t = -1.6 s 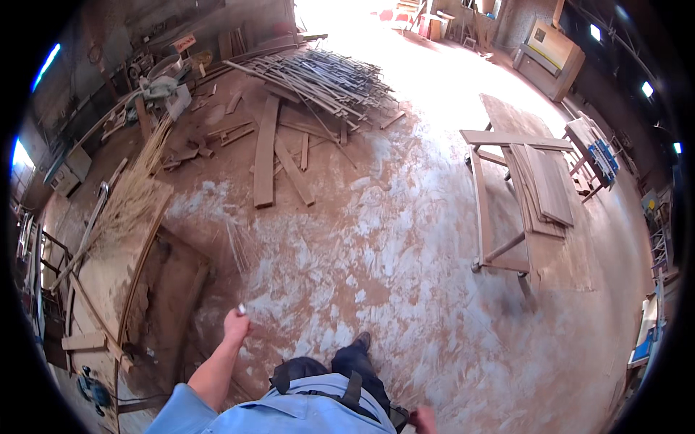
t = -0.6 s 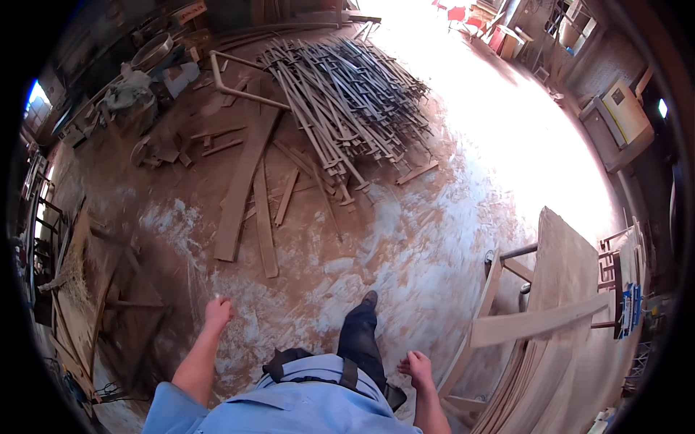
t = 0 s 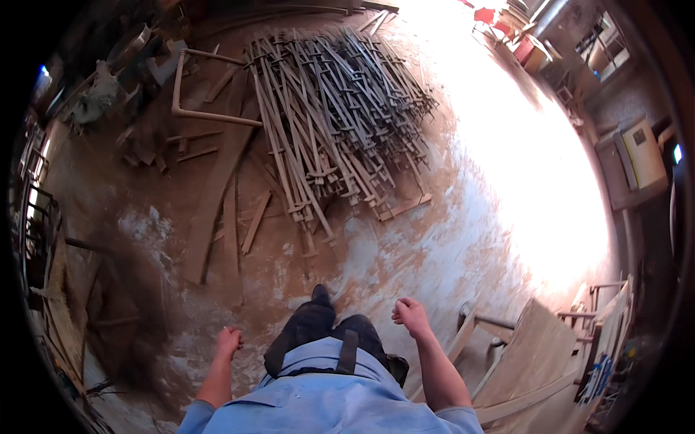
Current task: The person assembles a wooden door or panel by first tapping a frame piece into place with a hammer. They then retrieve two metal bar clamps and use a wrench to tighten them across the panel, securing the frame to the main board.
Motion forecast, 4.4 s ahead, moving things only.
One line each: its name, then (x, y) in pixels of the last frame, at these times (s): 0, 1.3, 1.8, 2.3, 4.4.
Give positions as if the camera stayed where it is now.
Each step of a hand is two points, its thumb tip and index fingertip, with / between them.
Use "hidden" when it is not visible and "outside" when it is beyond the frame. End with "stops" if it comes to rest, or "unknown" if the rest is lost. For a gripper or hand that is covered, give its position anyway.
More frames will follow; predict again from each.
long metal bar clamp: hidden (351, 114) (351, 116) (351, 118) (406, 132)
left hand: (237, 332)/(238, 329) (342, 346)/(341, 356) (341, 347)/(342, 357) (341, 353)/(342, 363) (334, 348)/(334, 348)
right hand: (397, 303)/(394, 304) (359, 147)/(362, 142) (357, 136)/(363, 137) (355, 135)/(358, 142) (444, 174)/(453, 178)

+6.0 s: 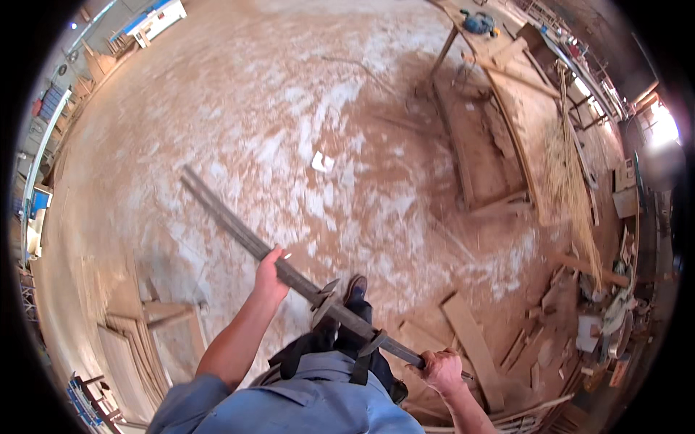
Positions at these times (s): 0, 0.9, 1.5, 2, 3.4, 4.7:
long metal bar clamp: (317, 296) (266, 31) outside outside outside outside
metal bar clamp with two jaws: (309, 298) (264, 32) outside outside outside outside
cigarette: (287, 256) (246, 14) outside outside outside outside
left hand: (276, 245)/(284, 250) (236, 17)/(242, 13) outside outside outside outside
right hand: (411, 367)/(426, 364) (350, 63)/(352, 64) outside outside outside outside

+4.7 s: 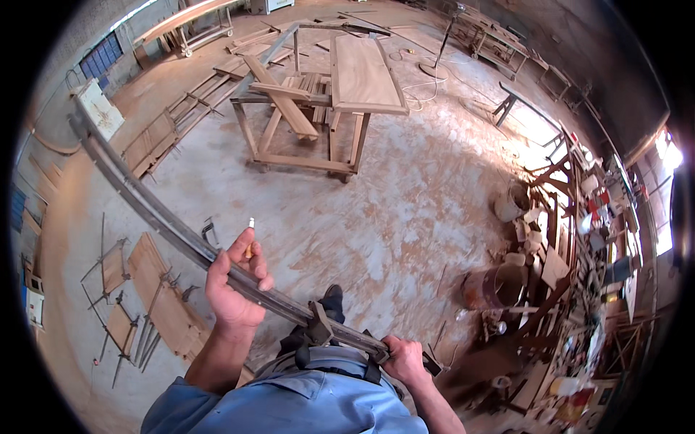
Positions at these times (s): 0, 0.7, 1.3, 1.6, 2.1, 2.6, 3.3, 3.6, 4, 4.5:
long metal bar clamp: (266, 295) (376, 133) (438, 86) (422, 85) (389, 92) (386, 88) (410, 65) (401, 66) (386, 66) (376, 65)
metal bar clamp with two jaws: (261, 301) (342, 161) (421, 119) (409, 119) (390, 119) (391, 120) (386, 109) (349, 105) (334, 123) (336, 125)
cigarette: (251, 228) (330, 75) (475, 181) (473, 161) (495, 151) stops
left hand: (218, 248)/(249, 227) (340, 76)/(332, 72) (449, 31)/(474, 45) (444, 23)/(462, 35) (420, 87)/(418, 89) (410, 83)/(412, 85) (382, 81)/(385, 85) (343, 82)/(348, 84) (327, 100)/(330, 103) (332, 103)/(330, 109)
right hand: (377, 352)/(383, 346) (438, 187)/(441, 187) (462, 133)/(463, 132) (458, 128)/(459, 127) (458, 122)/(459, 122) (461, 115)/(459, 113) (470, 91)/(477, 98) (460, 88)/(468, 94) (440, 81)/(448, 87) (432, 80)/(438, 84)

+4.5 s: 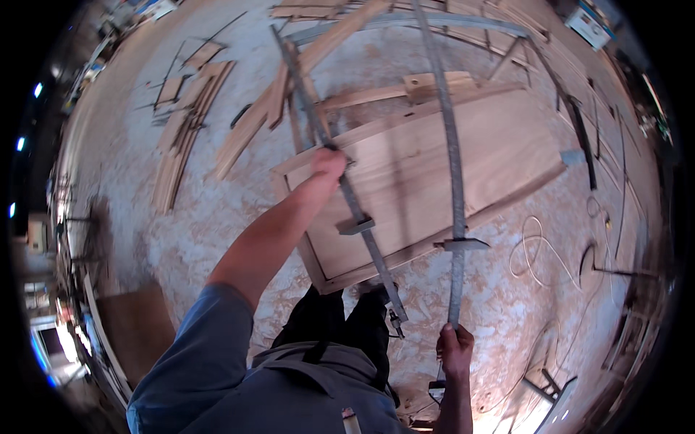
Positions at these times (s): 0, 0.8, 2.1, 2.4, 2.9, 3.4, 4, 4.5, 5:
long metal bar clamp: (456, 190) (457, 190) (402, 173) (403, 192) (400, 196) (381, 210) (353, 303) (495, 398) outside
metal bar clamp with two jaws: (341, 177) (343, 184) (345, 210) (345, 210) (345, 210) (345, 210) (345, 210) hidden hidden
left hand: (341, 155)/(339, 158) (345, 158)/(329, 154) (406, 223)/(410, 210) (424, 193)/(438, 197) (479, 231)/(477, 227) (444, 247)/(451, 241) unknown
right hand: (448, 324)/(442, 337) (455, 325)/(453, 338) (433, 282)/(439, 297) (473, 277)/(464, 270) (479, 319)/(496, 284) (463, 341)/(479, 305) (460, 367)/(468, 356) (439, 414)/(447, 410) outside

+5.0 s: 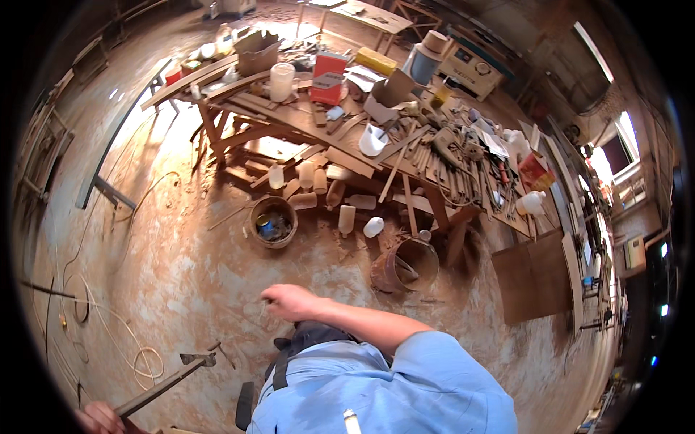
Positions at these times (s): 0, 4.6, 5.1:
right hand: (270, 310)/(264, 299) (362, 79)/(362, 81) (361, 80)/(359, 80)

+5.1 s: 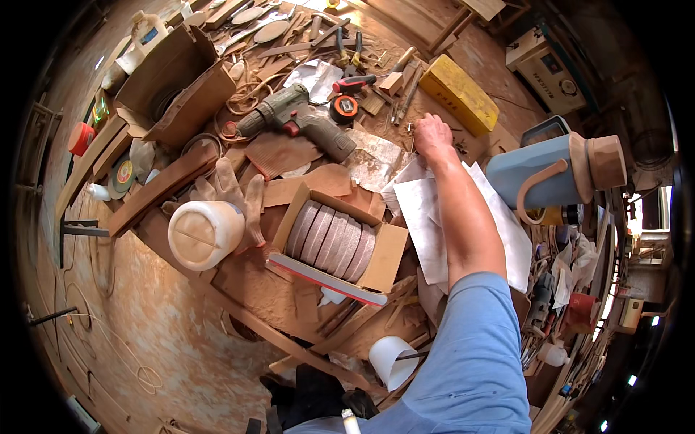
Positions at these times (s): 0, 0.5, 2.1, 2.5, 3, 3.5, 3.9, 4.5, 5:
small metal hex wrench: (413, 128) (421, 126) hidden hidden outside outside outside outside outside
right hand: (422, 132)/(418, 128) (427, 134)/(426, 116) unknown

